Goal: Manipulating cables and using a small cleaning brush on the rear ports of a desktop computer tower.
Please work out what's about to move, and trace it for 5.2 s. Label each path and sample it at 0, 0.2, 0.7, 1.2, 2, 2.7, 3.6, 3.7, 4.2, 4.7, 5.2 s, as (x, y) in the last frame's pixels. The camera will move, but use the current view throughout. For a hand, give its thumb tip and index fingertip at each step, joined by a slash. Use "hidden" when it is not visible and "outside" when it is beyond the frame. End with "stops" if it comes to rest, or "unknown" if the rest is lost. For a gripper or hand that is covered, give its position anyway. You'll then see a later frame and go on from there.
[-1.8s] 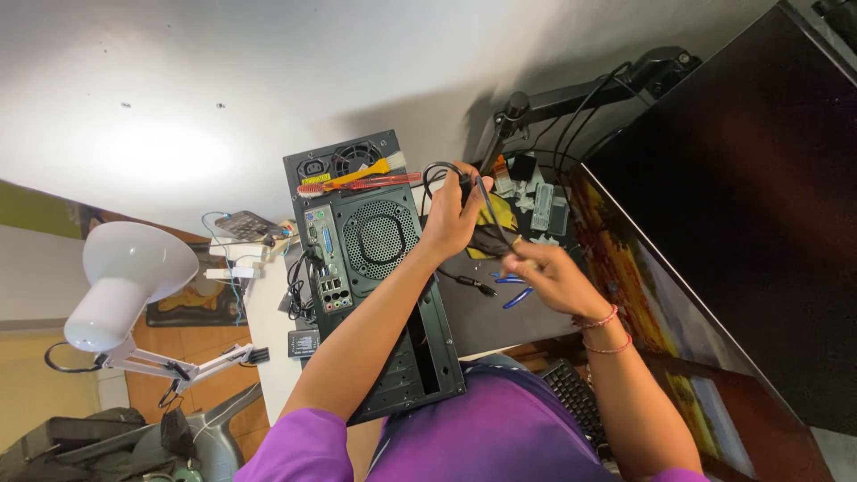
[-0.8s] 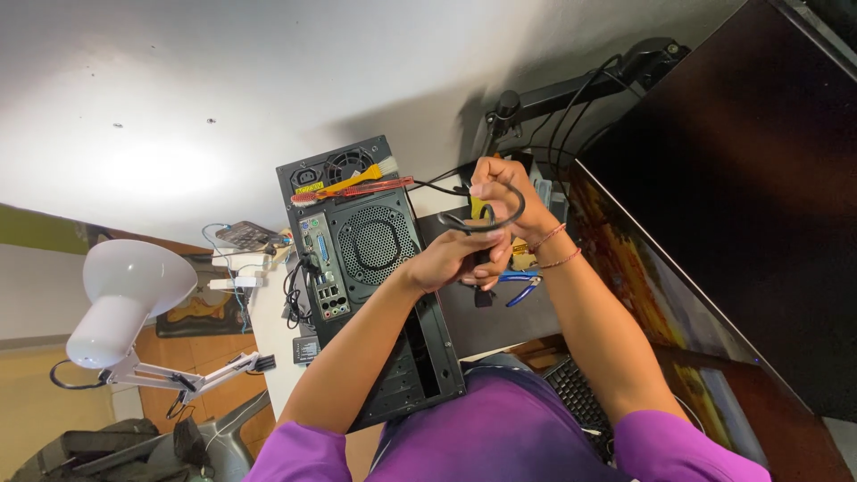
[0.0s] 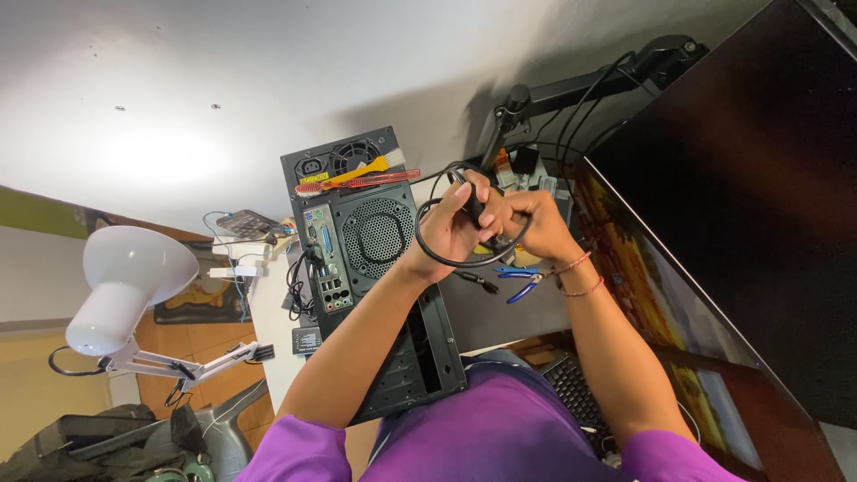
black video cable: (471, 234) (472, 235) (499, 242) (493, 243) (496, 220) (486, 214) (487, 251) (481, 246) (491, 246) (488, 207) (497, 225)
left hand: (466, 186)/(480, 202) (464, 186)/(473, 189) (521, 266)/(501, 221) (513, 230)/(476, 211) (506, 203)/(514, 203) (508, 202)/(522, 216) (464, 230)/(490, 252) (448, 220)/(490, 256) (470, 203)/(472, 216) (462, 180)/(502, 192) (485, 199)/(504, 249)
right hand: (490, 221)/(498, 226) (489, 238)/(506, 240) (527, 220)/(536, 225) (551, 200)/(561, 228) (552, 212)/(531, 229) (487, 245)/(493, 252) (498, 246)/(483, 238) (494, 237)/(474, 231) (496, 251)/(469, 222) (481, 225)/(505, 203) (517, 191)/(514, 201)

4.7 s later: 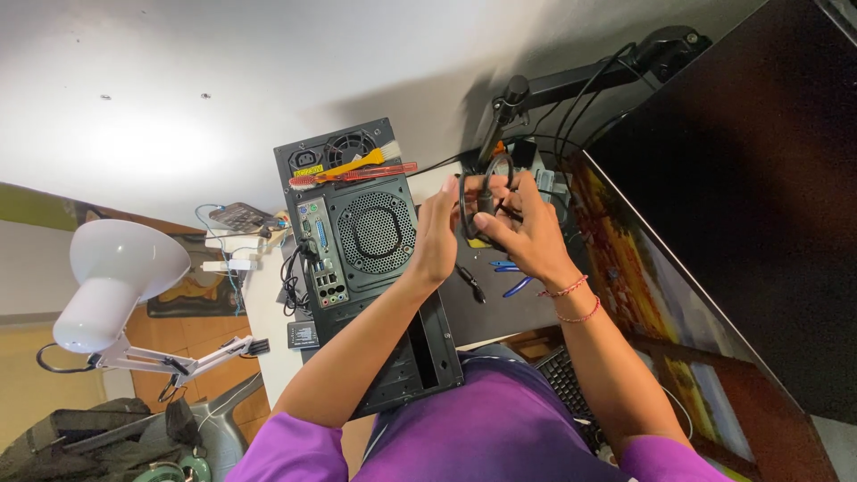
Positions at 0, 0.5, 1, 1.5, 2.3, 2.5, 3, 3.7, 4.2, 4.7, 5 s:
black video cable: (485, 201) (493, 219) (458, 180) (458, 172) (492, 212) (461, 182) (412, 162) (464, 176) (501, 205) (482, 199) (462, 175)
left hand: (458, 172)/(498, 185) (481, 191)/(499, 243) (423, 162)/(456, 159) (479, 181)/(479, 176) (454, 178)/(451, 221) (399, 159)/(423, 198) (415, 161)/(431, 167) (489, 191)/(481, 197) (497, 218)/(482, 252) (444, 176)/(445, 214) (432, 169)/(449, 189)
right hand: (477, 219)/(502, 197) (514, 186)/(511, 196) (488, 220)/(486, 223) (493, 245)/(505, 234) (493, 136)/(486, 175) (467, 167)/(461, 178) (450, 220)/(444, 207) (491, 225)/(508, 213) (519, 170)/(518, 162) (475, 197)/(469, 181) (468, 220)/(468, 199)

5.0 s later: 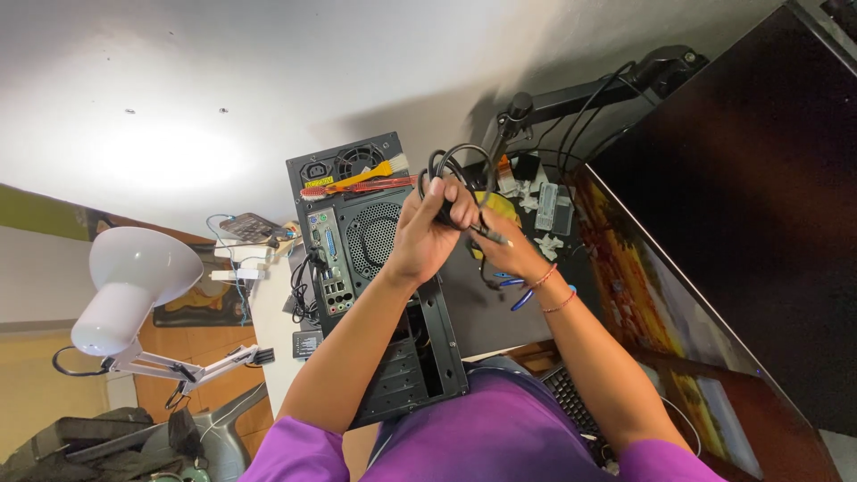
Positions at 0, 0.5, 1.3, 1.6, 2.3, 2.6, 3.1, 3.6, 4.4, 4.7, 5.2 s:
black video cable: (462, 187) (431, 185) (513, 222) (503, 226) (470, 190) (462, 189) (468, 192) (493, 219) (507, 233) (507, 233) (510, 222)
left hand: (433, 181)/(449, 200) (457, 181)/(464, 179) (506, 230)/(503, 266) (501, 225)/(494, 263) (431, 173)/(451, 200) (470, 187)/(471, 210) (497, 198)/(495, 198) (479, 195)/(480, 224) (476, 199)/(463, 233) (482, 201)/(483, 229) (479, 196)/(501, 204)
right hand: (468, 231)/(467, 211) (464, 246)/(471, 238) (551, 138)/(558, 189) (532, 159)/(526, 207) (470, 247)/(468, 252) (467, 257)/(472, 238) (500, 257)/(501, 236) (533, 217)/(540, 206) (516, 226)/(505, 197) (516, 229)/(509, 198) (520, 217)/(523, 192)

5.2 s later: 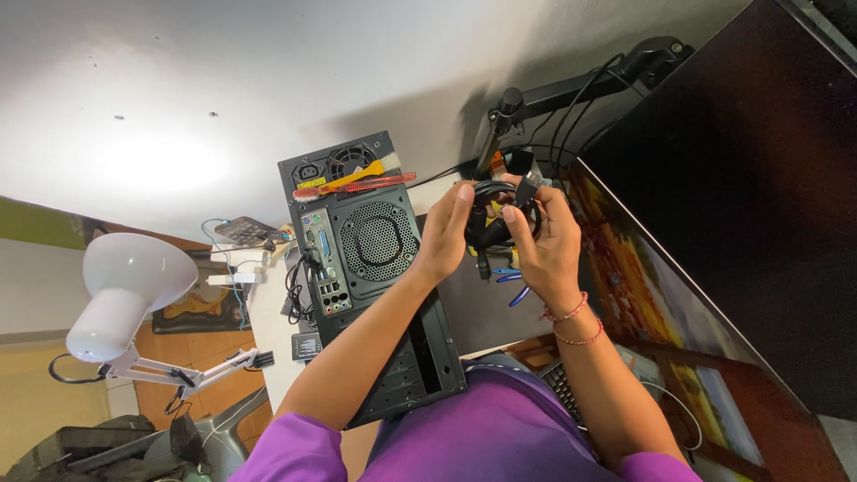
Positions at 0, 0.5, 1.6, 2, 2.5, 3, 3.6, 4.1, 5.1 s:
black video cable: (498, 214) (483, 202) (472, 192) (475, 192) (479, 202) (493, 207) (472, 198) (474, 197) (477, 207)
left hand: (466, 189)/(489, 196) (469, 187)/(476, 189) (464, 187)/(460, 184) (472, 189)/(463, 187) (462, 175)/(460, 185) (504, 223)/(479, 192) (471, 188)/(452, 177) (464, 183)/(453, 187) (440, 159)/(454, 157)
right hand: (507, 209)/(509, 183) (493, 206)/(523, 175) (483, 209)/(480, 190) (481, 194)/(487, 186) (525, 183)/(530, 167) (505, 192)/(507, 183) (480, 234)/(498, 170) (498, 220)/(503, 208) (516, 221)/(526, 217)

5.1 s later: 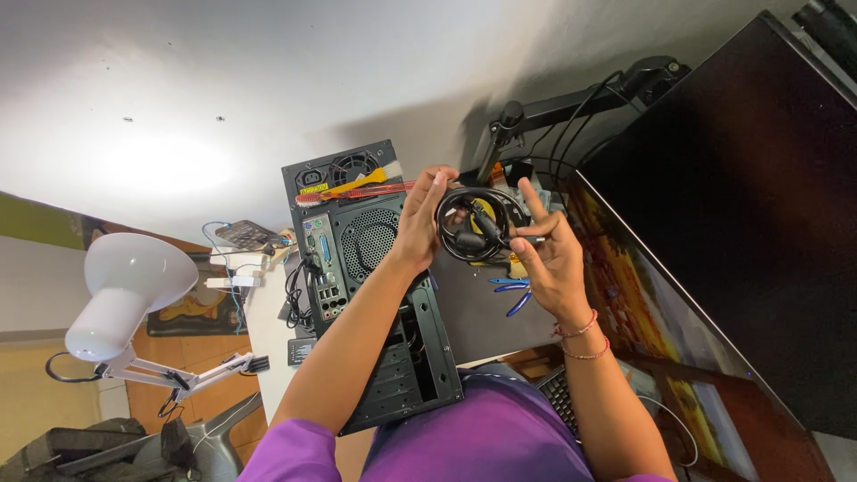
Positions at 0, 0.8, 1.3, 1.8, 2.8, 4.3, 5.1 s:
black video cable: (475, 224) (484, 231) (466, 245) (349, 328) (203, 387) (264, 342) (287, 330)
small black USB hub with thin cord: (311, 268) (311, 268) (311, 268) (311, 268) (311, 268) (311, 268) (277, 308)
left hand: (440, 177)/(454, 175) (431, 177)/(460, 189) (445, 246)/(455, 231) (319, 343)/(333, 316) (183, 403)/(187, 381) (281, 337)/(268, 331) (212, 346)/(228, 337)
right hand: (513, 239)/(522, 235) (518, 235)/(522, 234) (499, 215)/(495, 198) (361, 306)/(340, 272) (188, 369)/(196, 348) (244, 350)/(239, 331) (147, 396)/(161, 383)

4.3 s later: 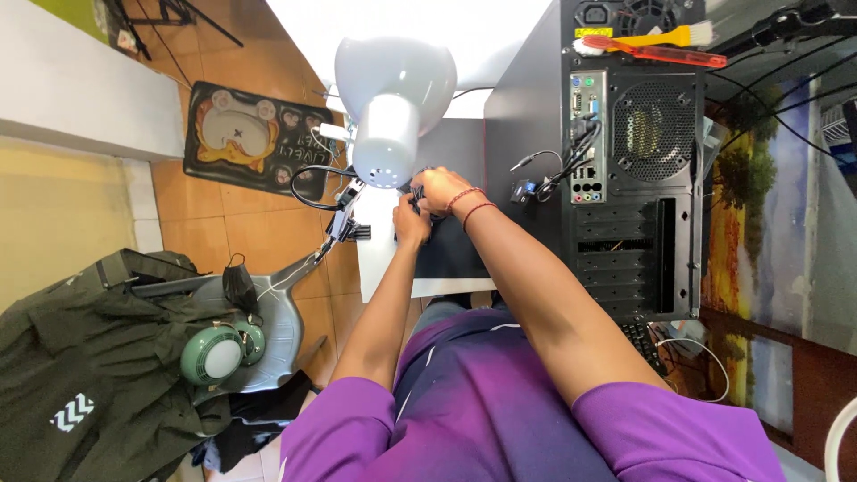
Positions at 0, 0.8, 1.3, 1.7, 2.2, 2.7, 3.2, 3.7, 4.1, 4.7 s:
black video cable: (419, 204) (456, 198) (480, 194) stops
black desktop computer tower: (609, 181) (609, 181) (609, 181) (609, 181) (609, 181) (609, 181) (640, 167) (655, 161) (662, 153) (675, 155)
small black USB hub with thin cord: (528, 190) (541, 164) (609, 170) (636, 153) (702, 189) (741, 154) (727, 127) (735, 109) (727, 81) (740, 100)
left hand: (425, 204)/(409, 194) (464, 186)/(479, 181) (646, 178)/(638, 152) (665, 164)/(654, 141) (726, 146)/(697, 140) (670, 164)/(643, 124) (648, 176)/(620, 128) (670, 179)/(632, 132) (689, 184)/(633, 153) (717, 175)/(682, 139)
right hand: (422, 204)/(414, 184) (486, 214)/(489, 204) (669, 179)/(667, 170) (708, 170)/(716, 155) (767, 217)/(753, 216) (776, 168)/(786, 155) (755, 124)/(783, 85) (758, 112)/(777, 71) (750, 97)/(757, 51) (770, 99)/(792, 58)

